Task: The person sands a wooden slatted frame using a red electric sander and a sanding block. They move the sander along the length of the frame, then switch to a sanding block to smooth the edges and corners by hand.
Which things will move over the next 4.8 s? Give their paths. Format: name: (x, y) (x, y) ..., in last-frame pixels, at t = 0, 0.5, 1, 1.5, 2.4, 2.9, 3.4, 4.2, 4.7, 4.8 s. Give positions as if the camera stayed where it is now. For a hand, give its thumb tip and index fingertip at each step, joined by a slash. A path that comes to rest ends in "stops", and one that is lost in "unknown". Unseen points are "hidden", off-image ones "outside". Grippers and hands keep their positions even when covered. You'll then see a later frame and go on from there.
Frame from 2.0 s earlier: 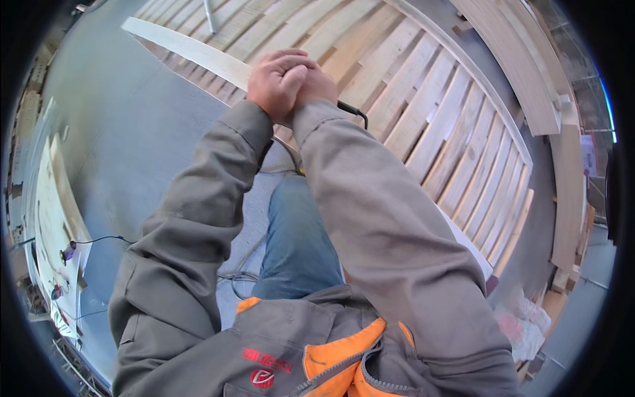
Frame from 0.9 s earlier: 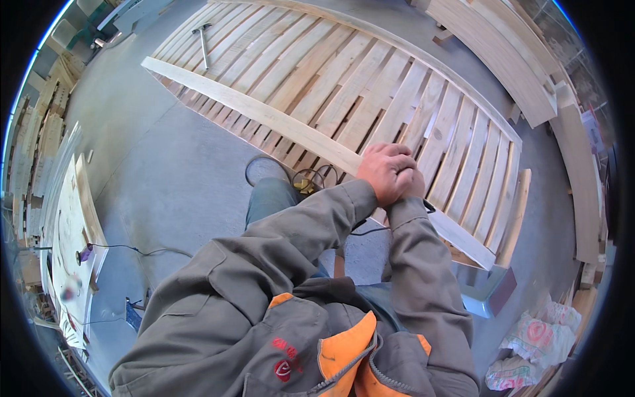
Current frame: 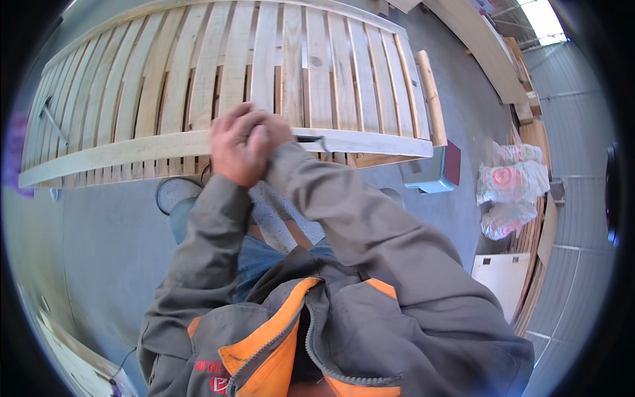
red electric sander: (256, 144) (153, 145) (156, 141) (236, 150) (389, 144) (331, 130) (222, 130) (140, 142) (200, 133) (215, 132)
left hand: (258, 130)/(260, 114) (136, 135)/(143, 122) (141, 129)/(149, 116) (234, 139)/(241, 124) (414, 139)/(411, 130) (350, 109)/(349, 99) (218, 103)/(221, 92) (125, 128)/(133, 117) (193, 118)/(199, 108) (209, 117)/(215, 107)
right hand: (240, 135)/(242, 133) (138, 149)/(138, 147) (140, 145)/(141, 141) (218, 152)/(217, 146) (371, 132)/(369, 126) (311, 122)/(309, 114) (215, 129)/(212, 120) (131, 150)/(130, 138) (184, 140)/(182, 132) (195, 137)/(194, 131)

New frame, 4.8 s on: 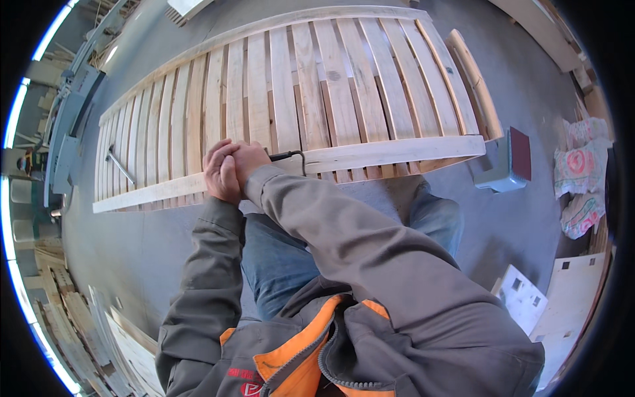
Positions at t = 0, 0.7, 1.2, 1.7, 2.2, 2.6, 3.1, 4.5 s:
red electric sander: (243, 167) (360, 142) (430, 142) (394, 146) (301, 151) (247, 160) (189, 181) (356, 150)
left hand: (229, 158)/(235, 147) (361, 125)/(365, 116) (445, 129)/(448, 122) (397, 127)/(400, 118) (288, 135)/(293, 124) (230, 146)/(236, 134) (169, 176)/(174, 164) (354, 135)/(362, 125)
right hand: (230, 173)/(229, 167) (345, 137)/(345, 137) (414, 131)/(413, 126) (385, 132)/(379, 126) (295, 143)/(296, 138) (244, 154)/(246, 146) (183, 179)/(184, 175) (338, 144)/(339, 142)

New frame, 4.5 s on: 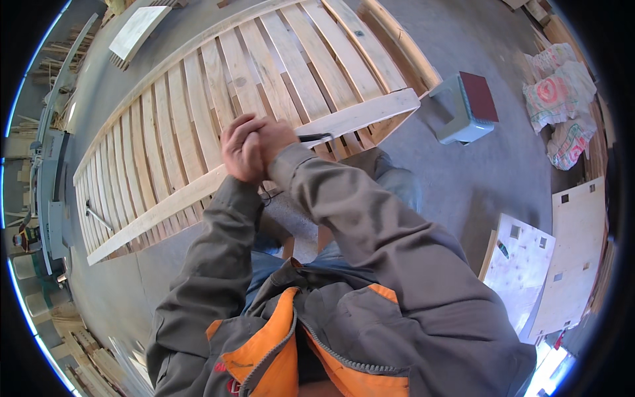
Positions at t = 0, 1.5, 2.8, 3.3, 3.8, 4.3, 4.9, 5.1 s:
red electric sander: (266, 147) (210, 174) (160, 204) (209, 171) (289, 126) (407, 102) (316, 122) (268, 138)
left hand: (251, 136)/(260, 123) (186, 170)/(188, 157) (140, 203)/(146, 191) (190, 165)/(199, 152) (281, 109)/(290, 99) (417, 89)/(418, 83) (308, 107)/(313, 97) (253, 128)/(255, 116)
right hand: (252, 147)/(254, 144) (211, 168)/(211, 163) (156, 210)/(156, 206) (200, 178)/(201, 173) (278, 126)/(279, 122) (395, 99)/(396, 97) (314, 113)/(310, 109) (269, 127)/(263, 122)

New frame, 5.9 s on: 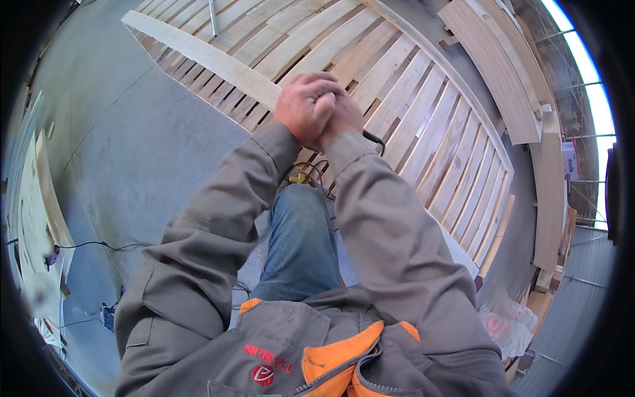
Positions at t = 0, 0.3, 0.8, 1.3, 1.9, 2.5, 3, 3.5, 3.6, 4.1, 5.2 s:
red electric sander: (319, 121) (310, 108) (380, 170) (425, 213) (423, 221) (399, 169) (372, 140) (349, 124) (347, 123) (336, 114) (288, 70)
small wooden stool: (323, 266) (323, 266) (323, 266) (323, 266) (323, 266) (323, 266) (261, 299) (176, 240) (169, 236) (161, 206) (181, 209)
left hand: (327, 97)/(339, 91) (314, 78)/(326, 75) (396, 153)/(404, 149) (446, 217)/(451, 212) (285, 261)/(289, 251) (263, 302)/(260, 306) (254, 310)/(254, 322) (174, 240)/(168, 256) (167, 231)/(159, 247) (146, 195)/(141, 188) (162, 239)/(177, 229)
right hand: (310, 119)/(314, 102) (292, 104)/(300, 84) (367, 156)/(373, 138) (413, 202)/(421, 187) (420, 230)/(434, 204) (404, 187)/(409, 151) (382, 154)/(381, 117) (361, 136)/(363, 100) (360, 136)/(362, 99) (347, 130)/(350, 91) (282, 92)/(291, 56)

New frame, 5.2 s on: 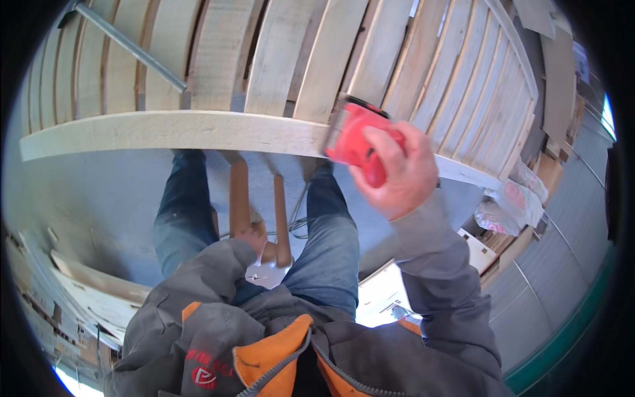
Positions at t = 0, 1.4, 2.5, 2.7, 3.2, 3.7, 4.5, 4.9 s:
red electric sander: (362, 139) (363, 150) (374, 164) (359, 150) (216, 139) (138, 135) (339, 136) (410, 152)
small wooden stool: (258, 233) (242, 200) stops
left hand: (260, 262)/(261, 243) (236, 219)/(232, 201) (120, 173)/(121, 143) (183, 192)/(179, 156) (239, 154)/(241, 120) (137, 135)/(144, 96) (377, 144)/(383, 124) (445, 162)/(446, 148)
right hand: (362, 166)/(369, 131) (362, 145)/(393, 115) (354, 165)/(370, 139) (341, 152)/(355, 127) (188, 109)/(192, 89) (118, 129)/(123, 101) (311, 130)/(323, 103) (391, 143)/(402, 121)

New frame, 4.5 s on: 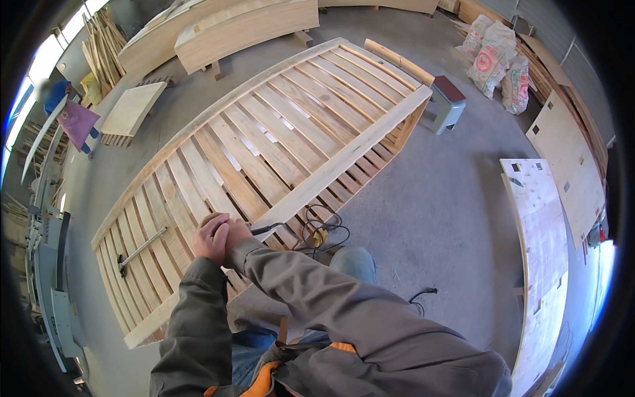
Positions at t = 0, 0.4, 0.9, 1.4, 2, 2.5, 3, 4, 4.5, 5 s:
red electric sander: (226, 241) (263, 205) (293, 187) (257, 219) (194, 276) (157, 302) (174, 287) (281, 200) (301, 192) (241, 233)
left hand: (222, 227)/(224, 218) (265, 184)/(266, 178) (292, 164)/(292, 159) (246, 208)/(247, 202) (181, 267)/(183, 260) (146, 292)/(149, 285) (158, 276)/(162, 269) (275, 181)/(279, 178) (307, 172)/(308, 170) (226, 218)/(231, 213)
right hand: (220, 251)/(216, 238) (257, 215)/(253, 201) (287, 197)/(286, 184) (256, 226)/(253, 214) (193, 283)/(189, 272) (160, 308)/(155, 299) (170, 292)/(166, 283) (273, 208)/(274, 199) (307, 194)/(301, 179) (244, 235)/(238, 220)

